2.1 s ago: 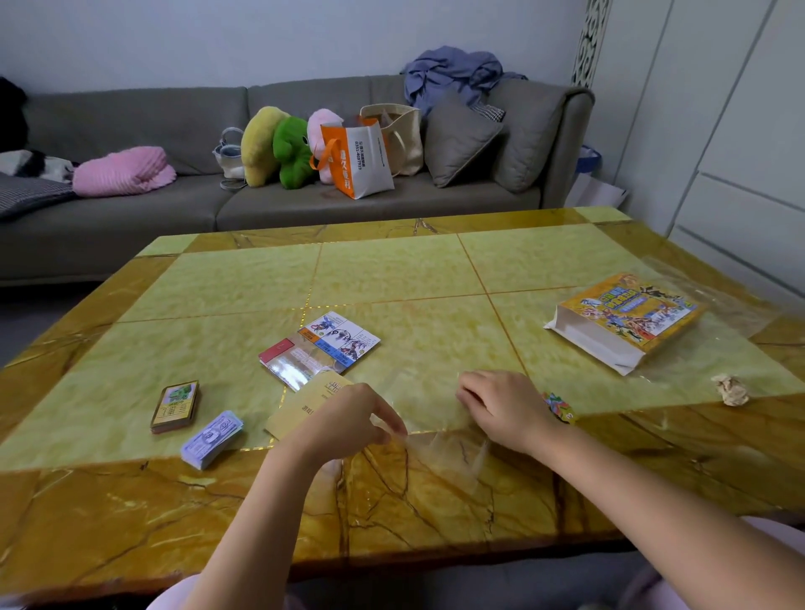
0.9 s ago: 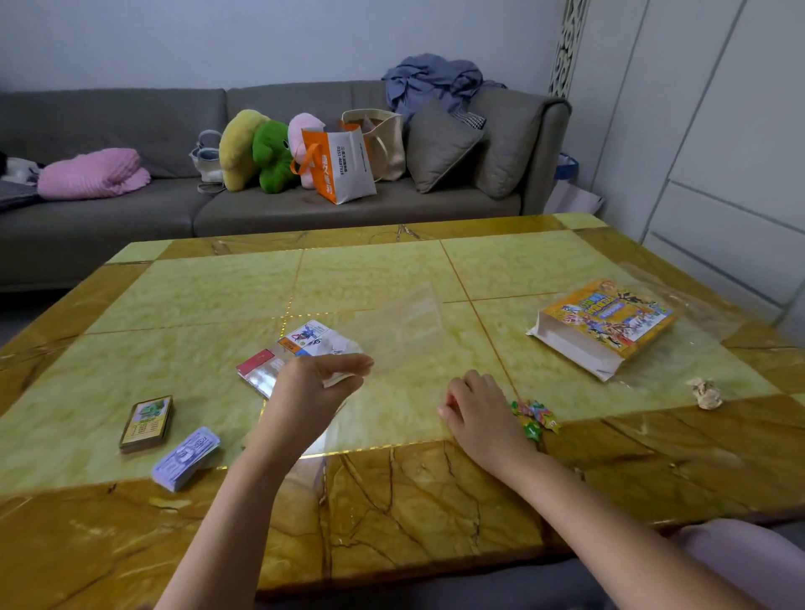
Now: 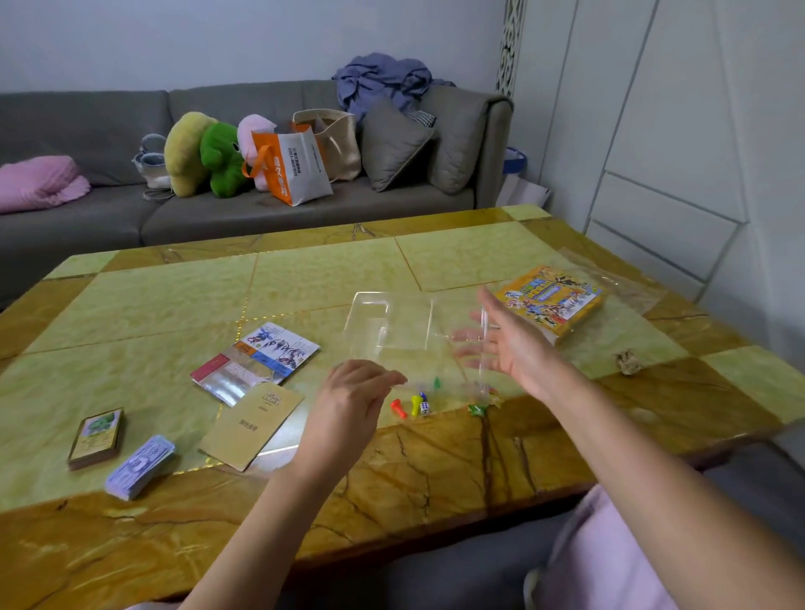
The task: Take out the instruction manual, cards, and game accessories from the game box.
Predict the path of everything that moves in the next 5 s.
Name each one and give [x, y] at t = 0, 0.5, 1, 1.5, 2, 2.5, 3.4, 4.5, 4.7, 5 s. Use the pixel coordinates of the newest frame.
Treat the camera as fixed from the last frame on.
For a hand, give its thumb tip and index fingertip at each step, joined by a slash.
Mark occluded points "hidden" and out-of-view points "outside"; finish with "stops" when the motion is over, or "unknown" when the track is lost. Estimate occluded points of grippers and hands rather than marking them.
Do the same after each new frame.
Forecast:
clear plastic tray: [418, 342] [558, 386] [511, 355] [494, 334] [509, 347] stops
tan instruction manual: [252, 425] [252, 425] [252, 425] [252, 425] [273, 410] [266, 429] [456, 265] [468, 270] stops
colorful folding game board: [255, 362] [255, 362] [255, 362] [255, 362] [250, 356] [281, 351] [298, 344] [309, 229] [313, 218] [306, 266]
left hand: [384, 386]/[400, 377] [469, 435]/[411, 366] [455, 425]/[414, 367] [415, 391]/[394, 358] [293, 414]/[242, 378] [268, 419]/[252, 398] [327, 364]/[293, 348] [318, 243]/[294, 235] [336, 269]/[287, 218] [250, 209]/[277, 210]
right hand: [471, 300]/[463, 312] [630, 376]/[630, 373] [566, 349]/[564, 358] [506, 312]/[517, 294] [292, 360]/[272, 359] [290, 358]/[301, 353] [450, 275]/[459, 256] [340, 231]/[331, 229] [339, 178]/[325, 191] [310, 203]/[328, 171]

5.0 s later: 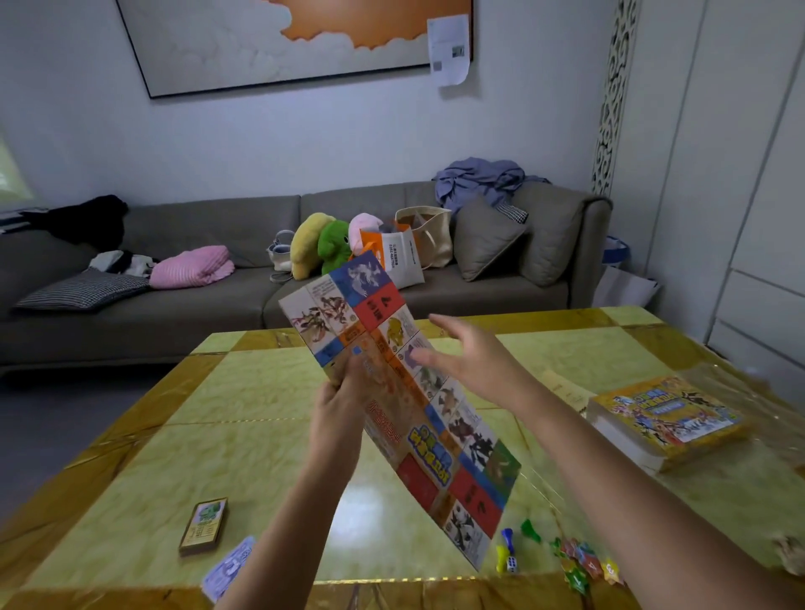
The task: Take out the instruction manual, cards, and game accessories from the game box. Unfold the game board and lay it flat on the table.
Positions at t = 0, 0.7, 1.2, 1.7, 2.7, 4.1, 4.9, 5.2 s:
colorful folding game board: [400, 402] [334, 415] [295, 423] [319, 401] [318, 372] [331, 476] [327, 451] [331, 451]
red game pawn: [482, 559] [482, 559] outside [457, 481] [500, 499] stops
left hand: [358, 353]/[380, 350] [300, 400]/[321, 397] [251, 419]/[278, 409] [259, 415]/[279, 400] [281, 355]/[308, 349] [351, 382]/[349, 388] [331, 375]/[335, 358] [326, 368]/[341, 361]
right hand: [409, 349]/[427, 310] [371, 469]/[383, 419] outside [457, 489]/[449, 487] [378, 372]/[391, 315] [348, 368]/[315, 409] [330, 391]/[321, 370] [315, 411]/[330, 358]

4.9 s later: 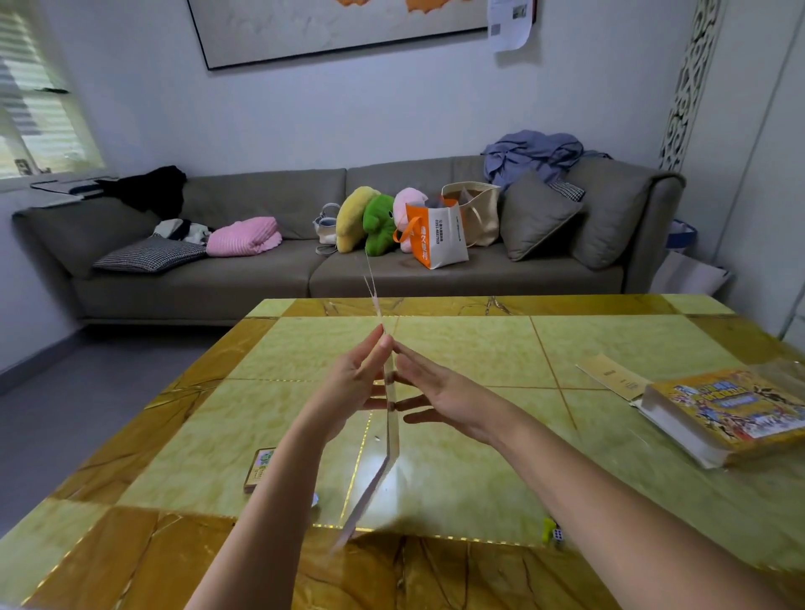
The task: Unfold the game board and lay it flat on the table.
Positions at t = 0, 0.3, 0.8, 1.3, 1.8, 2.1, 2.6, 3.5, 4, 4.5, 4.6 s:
colorful folding game board: [389, 409] [394, 409] [376, 403] [363, 289] [441, 338] [453, 404] [445, 427] [413, 362] [351, 373] [400, 405] [403, 406]
left hand: [393, 338]/[394, 324] [390, 330]/[400, 326] [318, 296]/[337, 304] [335, 212]/[354, 221] [486, 354]/[493, 357] [489, 439]/[503, 427] [439, 464]/[433, 431] [362, 282]/[359, 286] [277, 354]/[287, 363] [382, 440]/[389, 467] [380, 410]/[386, 436]
right hand: [393, 352]/[382, 334] [380, 370]/[390, 323] [453, 367]/[448, 365] [420, 337]/[438, 305] [508, 304]/[483, 316] [580, 335]/[530, 358] [529, 405]/[524, 391] [462, 256]/[445, 239] [448, 392]/[418, 366] [418, 441]/[432, 410] [417, 441]/[432, 409]

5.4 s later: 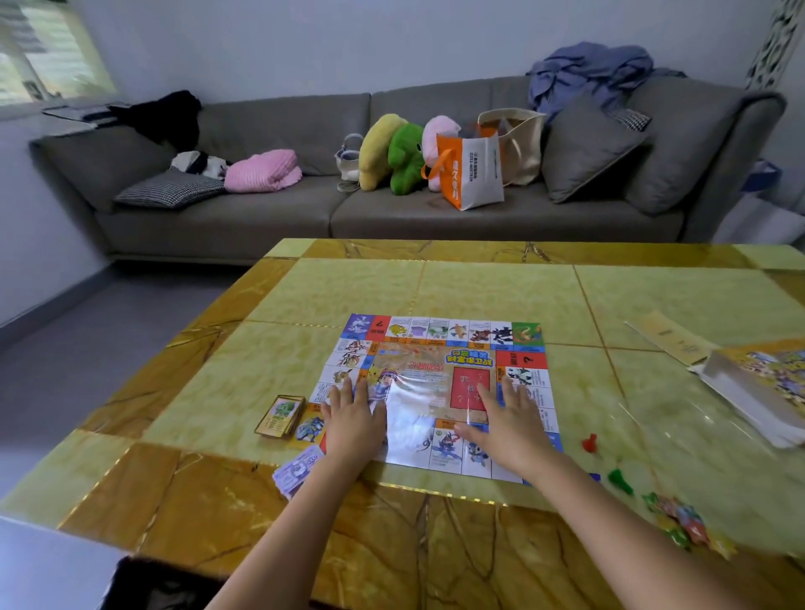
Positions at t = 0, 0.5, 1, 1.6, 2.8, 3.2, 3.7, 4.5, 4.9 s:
colorful folding game board: [430, 392] [431, 418] [440, 424] [441, 426] [451, 428] stops
deck of yellow game cards: [280, 416] [280, 416] [280, 416] [280, 416] [288, 413] [287, 420] [289, 425] [282, 441] [252, 433]
left hand: [379, 396]/[361, 373] [409, 417]/[397, 393] [434, 434]/[419, 395] [472, 453]/[456, 407] [308, 416]/[272, 422] [308, 417]/[274, 425] [306, 419]/[280, 422] [299, 433]/[275, 433] [273, 431]/[243, 433]
right hand: [455, 422]/[483, 376] [455, 457]/[486, 403] [494, 463]/[505, 415] [503, 461]/[508, 421] [436, 451]/[434, 444] [435, 458]/[433, 447] [436, 463]/[432, 449] [448, 465]/[442, 447] [436, 462]/[434, 452]

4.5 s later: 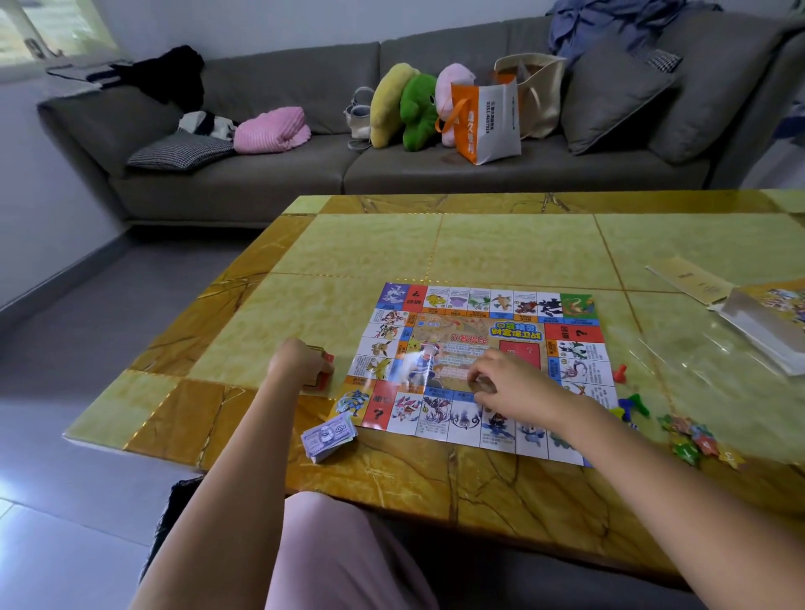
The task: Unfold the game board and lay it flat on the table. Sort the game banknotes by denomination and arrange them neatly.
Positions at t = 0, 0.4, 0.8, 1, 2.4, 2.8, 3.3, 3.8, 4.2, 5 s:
deck of yellow game cards: [318, 374] [291, 367] [256, 389] [251, 394] [248, 402] stops
stack of game banknotes: [328, 438] [328, 438] [328, 434] [321, 440] [472, 434] [512, 422] [567, 421] [566, 421] [514, 387] [520, 420]
left hand: [332, 369]/[310, 368] [308, 368]/[280, 370] [278, 390]/[244, 374] [277, 389]/[236, 379] [472, 410]/[506, 448] [529, 417]/[555, 430] [565, 406]/[612, 425] [587, 430]/[599, 425] [530, 392]/[538, 388] [551, 435]/[555, 418]
right hand: [473, 392]/[466, 378] [463, 390]/[460, 382] [323, 438]/[310, 389] [314, 459]/[292, 409] [463, 427]/[439, 402] [533, 453]/[501, 406] [604, 431]/[564, 408] [584, 434]/[589, 395] [619, 418]/[615, 417] [559, 427]/[571, 436]

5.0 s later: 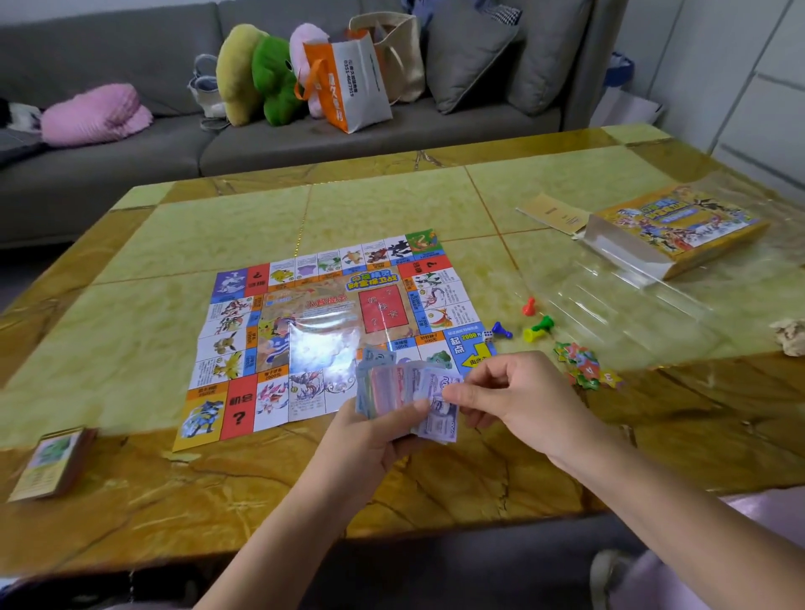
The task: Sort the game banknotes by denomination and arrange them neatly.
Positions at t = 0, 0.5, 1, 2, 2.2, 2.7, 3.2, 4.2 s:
stack of game banknotes: [400, 395] [322, 408] [366, 399] [390, 395] [393, 395] [406, 381] [430, 382] [406, 382]
purple game banknote: [439, 405] [424, 431] [429, 446] stops
green game banknote: hidden [351, 411] [447, 400] [486, 428] stops
blue game banknote: hidden hidden hidden [440, 406] [458, 403] [538, 415] [536, 431] [536, 431]
pink game banknote: hidden hidden hidden hidden [431, 408] [457, 394] [545, 386] [606, 432]
purple game banknote: hidden hidden hidden hidden hidden hidden [457, 388] [434, 387]
left hand: [431, 404]/[435, 382] [345, 409]/[342, 389] [396, 405]/[397, 388] [429, 405]/[427, 384] [428, 406]/[426, 386] [438, 392]/[432, 380] [462, 398]/[460, 380] [440, 399]/[436, 377]
right hand: [441, 391]/[455, 398] [419, 419]/[458, 425] [453, 392]/[458, 401] [431, 405]/[432, 404] [446, 404]/[437, 396] [522, 419]/[566, 418] [534, 381]/[547, 390] [470, 379]/[475, 384]

